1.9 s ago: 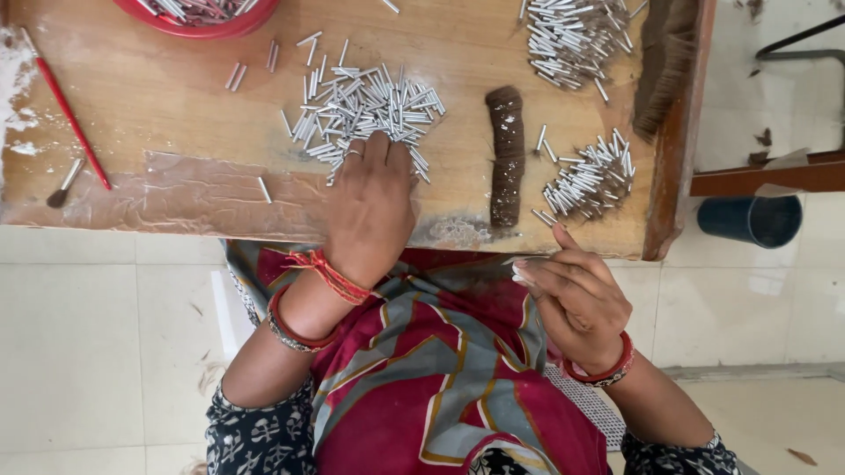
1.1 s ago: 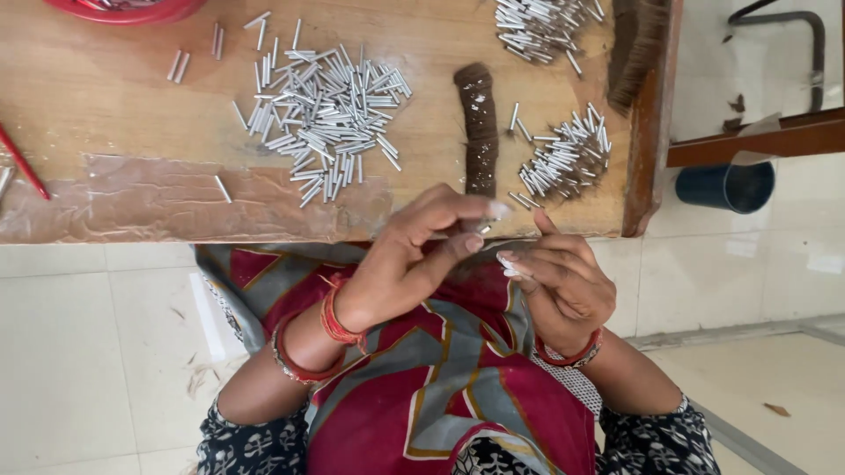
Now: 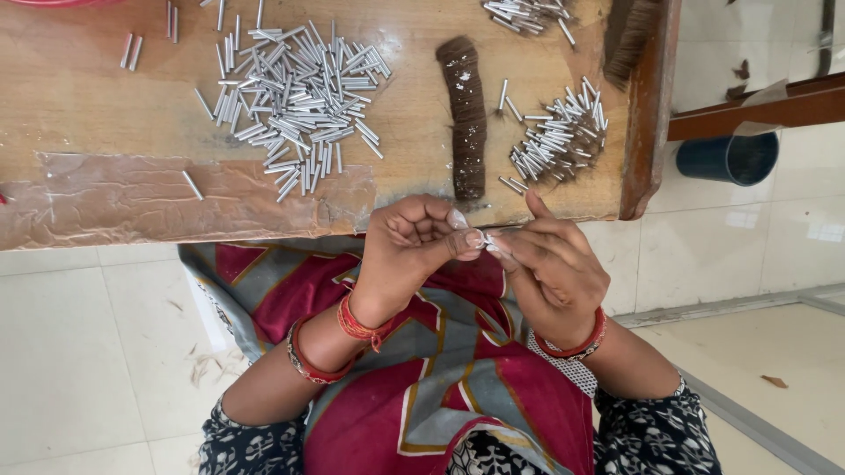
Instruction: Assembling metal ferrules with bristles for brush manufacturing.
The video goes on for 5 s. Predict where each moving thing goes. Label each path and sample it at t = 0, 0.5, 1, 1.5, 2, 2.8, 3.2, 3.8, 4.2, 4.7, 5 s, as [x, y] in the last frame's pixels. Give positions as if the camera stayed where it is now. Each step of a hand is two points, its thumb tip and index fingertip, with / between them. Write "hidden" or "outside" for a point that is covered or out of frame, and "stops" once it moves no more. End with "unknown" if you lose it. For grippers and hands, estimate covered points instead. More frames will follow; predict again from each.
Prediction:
small tuft of brown bristles: hidden hidden hidden hidden hidden hidden [469, 216] [480, 238] [478, 248] [483, 244] [490, 248]
left hand: [467, 235]/[461, 219] [472, 247]/[465, 235] [474, 251]/[465, 239] [466, 187]/[471, 174] [474, 201]/[472, 178] [471, 191]/[469, 168] [466, 192]/[456, 170] [467, 242]/[465, 233] [473, 252]/[476, 248] [361, 153]/[362, 148] [457, 219]/[468, 202]
right hand: [501, 246]/[499, 233] [498, 257]/[493, 234] [500, 264]/[493, 243] [516, 235]/[487, 219] [497, 237]/[489, 225] [488, 228]/[487, 219] [491, 229]/[479, 210] [492, 248]/[489, 242] [496, 255]/[485, 237] [504, 249]/[497, 234] [505, 251]/[500, 242]

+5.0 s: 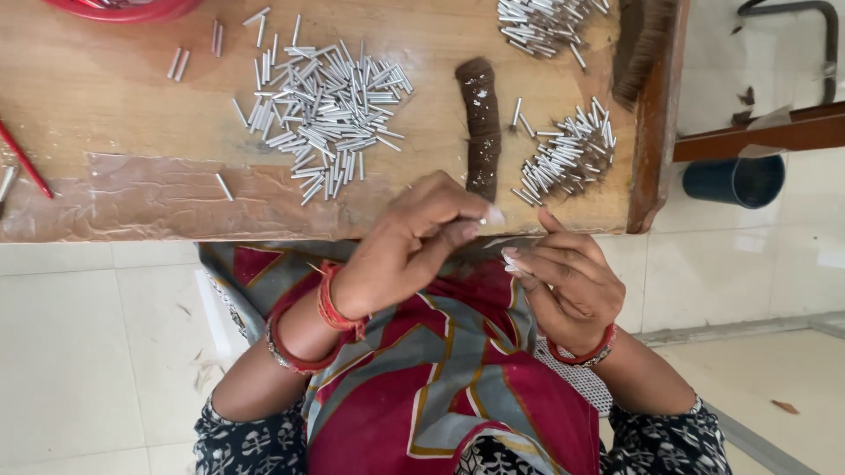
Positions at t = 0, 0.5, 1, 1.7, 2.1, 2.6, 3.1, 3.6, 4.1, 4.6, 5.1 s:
silver metal ferrule: [481, 222] [504, 270] [498, 259] [498, 257] [500, 258] [499, 256] [495, 259] [496, 260] [495, 265] hidden hidden
small tuft of brown bristles: [502, 259] [513, 274] [505, 261] hidden hidden hidden hidden hidden hidden hidden hidden
left hand: [472, 230]/[482, 214] [488, 259]/[485, 249] [482, 252]/[476, 237] [482, 255]/[472, 242] [485, 255]/[479, 249] [486, 250]/[475, 247] [481, 253]/[470, 251] [485, 258]/[477, 259] [486, 261]/[480, 259] [482, 199]/[482, 191] [486, 217]/[487, 194]
right hand: [516, 261]/[512, 252] [516, 281]/[522, 268] [507, 265]/[510, 254] [505, 272]/[510, 242] [512, 267]/[507, 246] [500, 273]/[506, 240] [521, 265]/[524, 258] [516, 274]/[506, 257] [514, 275]/[501, 260] [528, 250]/[497, 231] [504, 246]/[499, 233]

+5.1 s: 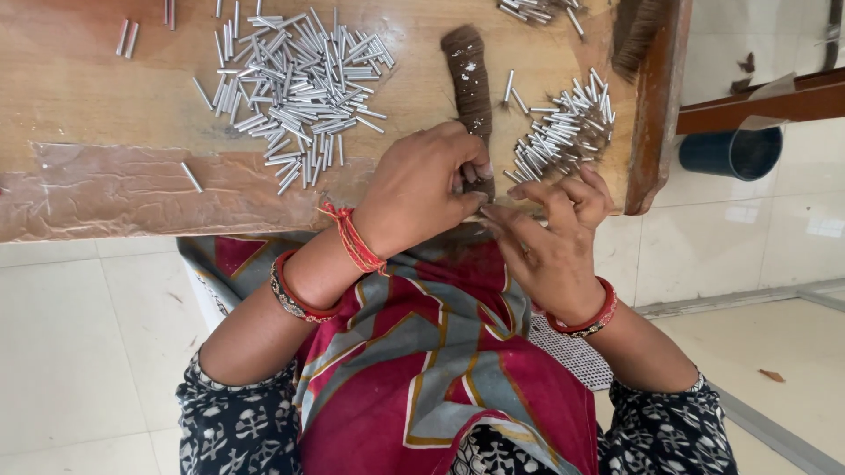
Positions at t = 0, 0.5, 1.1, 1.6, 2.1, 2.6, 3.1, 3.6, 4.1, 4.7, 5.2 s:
small tuft of brown bristles: hidden hidden [469, 213] [479, 235] [483, 244] [487, 240] [502, 248] [502, 253] hidden hidden hidden
left hand: [476, 198]/[477, 173] [485, 205]/[476, 170] [448, 196]/[432, 180] [469, 239]/[464, 237] [475, 247]/[479, 245] [361, 125]/[368, 116] [478, 234]/[481, 218] [477, 245]/[477, 234] [467, 223]/[462, 211] [471, 238]/[464, 218] [476, 246]/[468, 234]
right hand: [497, 228]/[490, 214] [498, 223]/[493, 216] [495, 230]/[482, 209] [490, 246]/[486, 234] [502, 256]/[491, 237] [512, 243]/[501, 229] [513, 252]/[515, 243] [504, 257]/[506, 245] [506, 240]/[499, 225] [502, 256]/[501, 226] [508, 259]/[499, 235]

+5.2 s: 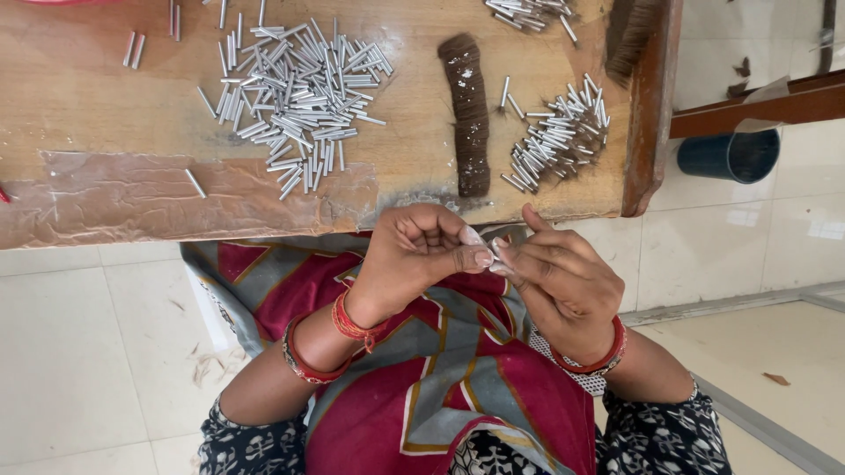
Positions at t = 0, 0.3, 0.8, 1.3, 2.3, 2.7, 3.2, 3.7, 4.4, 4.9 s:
silver metal ferrule: [494, 257] [496, 231] hidden hidden hidden hidden hidden hidden hidden hidden
small tuft of brown bristles: hidden hidden hidden hidden [473, 217] [473, 232] [480, 242] [486, 241] [499, 252] [504, 262]
left hand: [477, 253]/[469, 241] [480, 234]/[477, 229] [474, 194]/[477, 184] [478, 202]/[478, 180] [467, 191]/[450, 179] [462, 233]/[450, 217] [475, 247]/[474, 246] [402, 153]/[401, 155] [476, 237]/[482, 219] [479, 250]/[476, 239]
right hand: [509, 266]/[500, 242] [511, 245]/[505, 226] [521, 228]/[491, 212] [499, 231]/[494, 222] [496, 229]/[485, 210] [486, 241]/[484, 229] [488, 261]/[489, 233] [510, 245]/[501, 233] [509, 254]/[510, 247] [507, 263]/[510, 254]

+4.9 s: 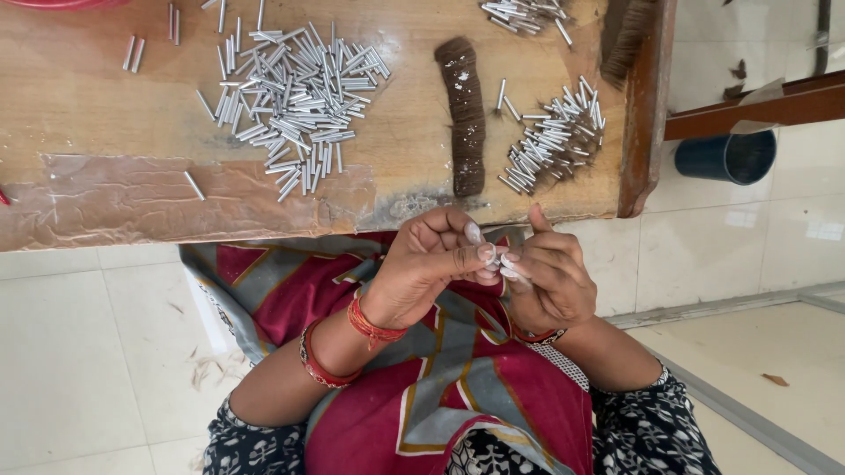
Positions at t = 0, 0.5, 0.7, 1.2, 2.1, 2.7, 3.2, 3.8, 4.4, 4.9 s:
silver metal ferrule: [492, 260] [487, 242] [487, 240] [490, 247] hidden hidden hidden hidden hidden hidden
small tuft of brown bristles: hidden hidden hidden hidden hidden hidden hidden [472, 215] [471, 232] [475, 244]
left hand: [477, 251]/[474, 240] [469, 235]/[463, 222] [469, 234]/[464, 219] [472, 244]/[466, 230] [471, 192]/[467, 173] [469, 192]/[469, 178] [474, 199]/[468, 179] [475, 187]/[460, 172] [462, 240]/[454, 227] [469, 250]/[468, 248]
right hand: [505, 263]/[508, 255] [500, 245]/[497, 232] [502, 246]/[499, 231] [492, 260]/[502, 219] [537, 202]/[538, 185] [516, 232]/[488, 217] [490, 220]/[486, 211] [490, 227]/[487, 213] [485, 243]/[481, 230] [483, 260]/[480, 232]

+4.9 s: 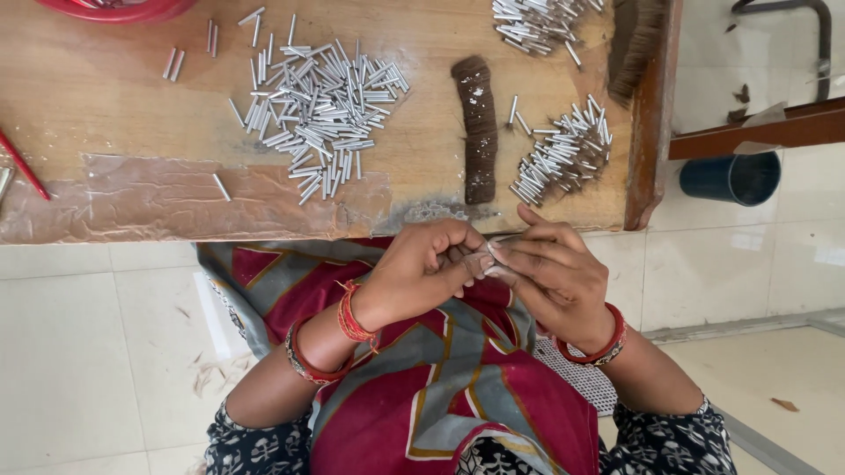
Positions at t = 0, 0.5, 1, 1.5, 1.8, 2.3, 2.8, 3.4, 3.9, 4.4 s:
small tuft of brown bristles: [488, 257] [498, 255] [497, 256] [512, 274] [510, 275] hidden hidden hidden hidden hidden
left hand: [483, 262]/[482, 261] [389, 175]/[385, 171] [430, 208]/[443, 182] [489, 260]/[485, 251] [484, 263]/[484, 252] [482, 250]/[474, 235] [486, 259]/[478, 246] [482, 206]/[479, 190] [483, 207]/[484, 199] [484, 213]/[486, 191]
right hand: [496, 273]/[495, 246] [516, 259]/[511, 249] [513, 260]/[507, 248] [516, 276]/[522, 266] [509, 274]/[514, 262] [512, 260]/[511, 244] [514, 271]/[512, 249] [553, 209]/[549, 198] [530, 239]/[495, 223] [508, 237]/[500, 231]

